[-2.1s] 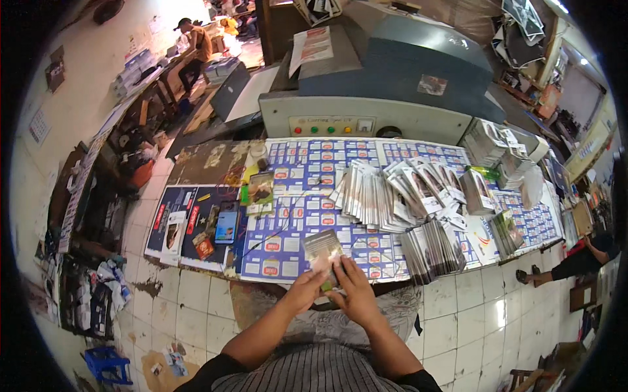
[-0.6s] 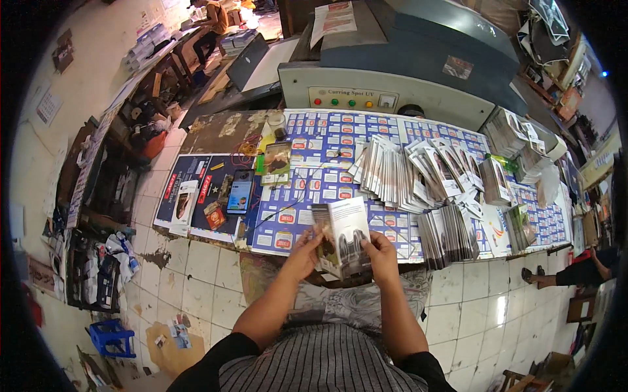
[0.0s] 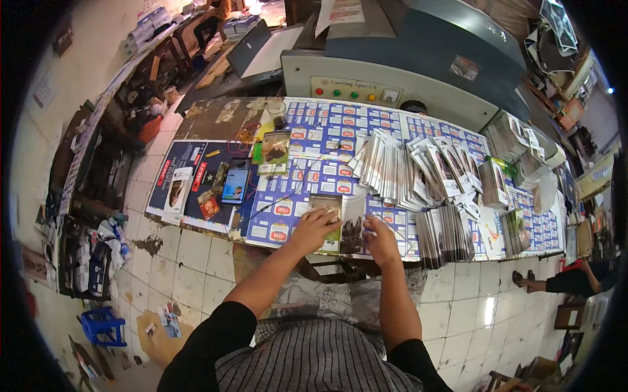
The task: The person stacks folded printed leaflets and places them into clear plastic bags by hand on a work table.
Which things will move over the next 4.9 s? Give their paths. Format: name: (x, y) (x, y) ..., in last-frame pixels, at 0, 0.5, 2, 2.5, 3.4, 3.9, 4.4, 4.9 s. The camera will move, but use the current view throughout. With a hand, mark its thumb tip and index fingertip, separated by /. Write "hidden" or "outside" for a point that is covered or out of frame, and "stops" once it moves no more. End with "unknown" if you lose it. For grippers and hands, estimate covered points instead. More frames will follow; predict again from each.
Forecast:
bunch of folded printed leaflets: (341, 223) (333, 221) (324, 220) stops
small clear plastic piece: hidden hidden hidden hidden hidden (361, 192) (360, 235) hidden
left hand: (322, 230)/(340, 219) (328, 240)/(335, 216) (312, 238)/(314, 211) (312, 238)/(313, 213) (307, 240)/(324, 216) (308, 240)/(325, 216) (305, 240)/(320, 215) (306, 235)/(314, 219)
right hand: (374, 218)/(367, 215) (339, 228)/(338, 212) unknown

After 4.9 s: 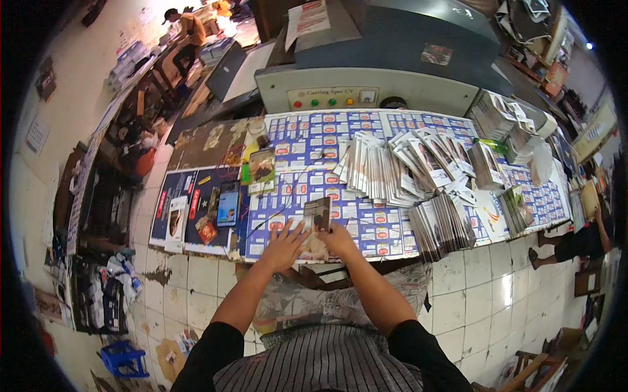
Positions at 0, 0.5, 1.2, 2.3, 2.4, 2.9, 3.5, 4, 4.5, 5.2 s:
bunch of folded printed leaflets: (316, 227) (421, 155) hidden hidden hidden hidden hidden hidden hidden hidden
bunch of folded printed leaflets: hidden hidden (420, 229) (331, 235) (329, 233) (319, 232) (323, 235) (330, 229) (334, 230) (320, 229)
left hand: (302, 246)/(307, 229) (310, 248)/(309, 228) (307, 245)/(304, 227) (319, 246)/(328, 239) (319, 247)/(328, 238) (310, 248)/(320, 238) (303, 239)/(313, 232) (309, 238)/(315, 216) (332, 251)/(329, 228) (304, 241)/(303, 221)
right hand: (317, 234)/(321, 226) (429, 173)/(431, 160) (434, 237)/(437, 227) (339, 249)/(350, 228) (338, 250)/(355, 225) (339, 248)/(338, 233) (341, 229)/(341, 223) (353, 224)/(358, 216) (370, 218)/(354, 219) (328, 244)/(329, 223)

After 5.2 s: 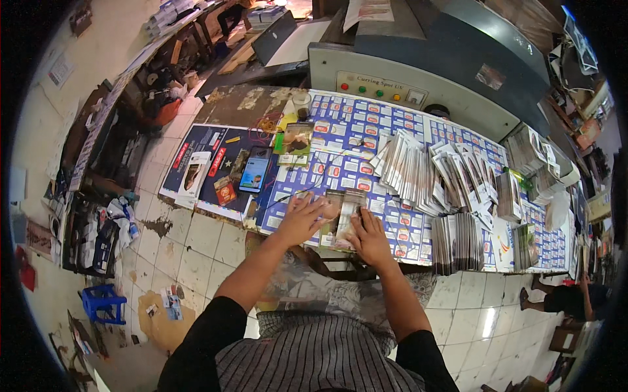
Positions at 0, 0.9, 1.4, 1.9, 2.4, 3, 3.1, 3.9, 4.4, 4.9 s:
bunch of folded printed leaflets: (343, 218) (339, 218) (337, 216) (338, 221) (336, 220) (340, 222) (340, 221) (341, 221) (339, 219) (428, 178)
small clear plastic piece: hidden hidden hidden hidden hidden (400, 221) (391, 216) (366, 226) hidden hidden
left hand: (324, 225)/(328, 206) (324, 236)/(327, 208) (323, 237)/(328, 208) (324, 239)/(327, 210) (322, 237)/(327, 208) (322, 238)/(345, 211) (320, 238)/(345, 213) (321, 239)/(345, 213) (320, 238)/(332, 212) (323, 239)/(323, 210)
right hand: (348, 235)/(354, 214) (334, 236)/(339, 215) (336, 234)/(338, 213) (346, 222)/(352, 203) (345, 220)/(351, 201) (395, 230)/(408, 214) (390, 228)/(403, 211) (372, 235)/(369, 215) (377, 224)/(388, 209) (426, 199)/(429, 190)

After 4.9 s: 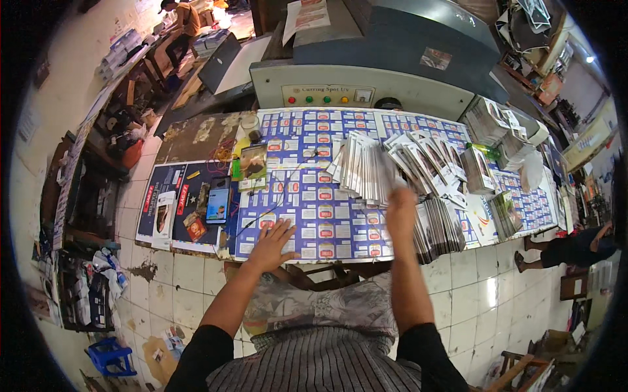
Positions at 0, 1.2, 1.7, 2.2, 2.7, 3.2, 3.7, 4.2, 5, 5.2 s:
bunch of folded printed leaflets: hidden (376, 238) (326, 238) (320, 229) (320, 236) (333, 233) (324, 233) (315, 235) (319, 233) (323, 232)
left hand: (299, 254)/(293, 226) (330, 251)/(335, 240) (313, 248)/(307, 231) (313, 245)/(321, 239) (296, 235)/(303, 231) (318, 240)/(329, 225) (323, 249)/(327, 227) (302, 241)/(302, 225) (305, 242)/(303, 223) (310, 248)/(311, 226)
right hand: (392, 196)/(393, 186) (396, 232)/(399, 219) (335, 252)/(336, 234) (333, 246)/(335, 230) (346, 230)/(347, 227) (358, 225)/(361, 220) (329, 237)/(330, 221) (318, 242)/(319, 222) (324, 235)/(328, 213) (329, 232)/(338, 209)

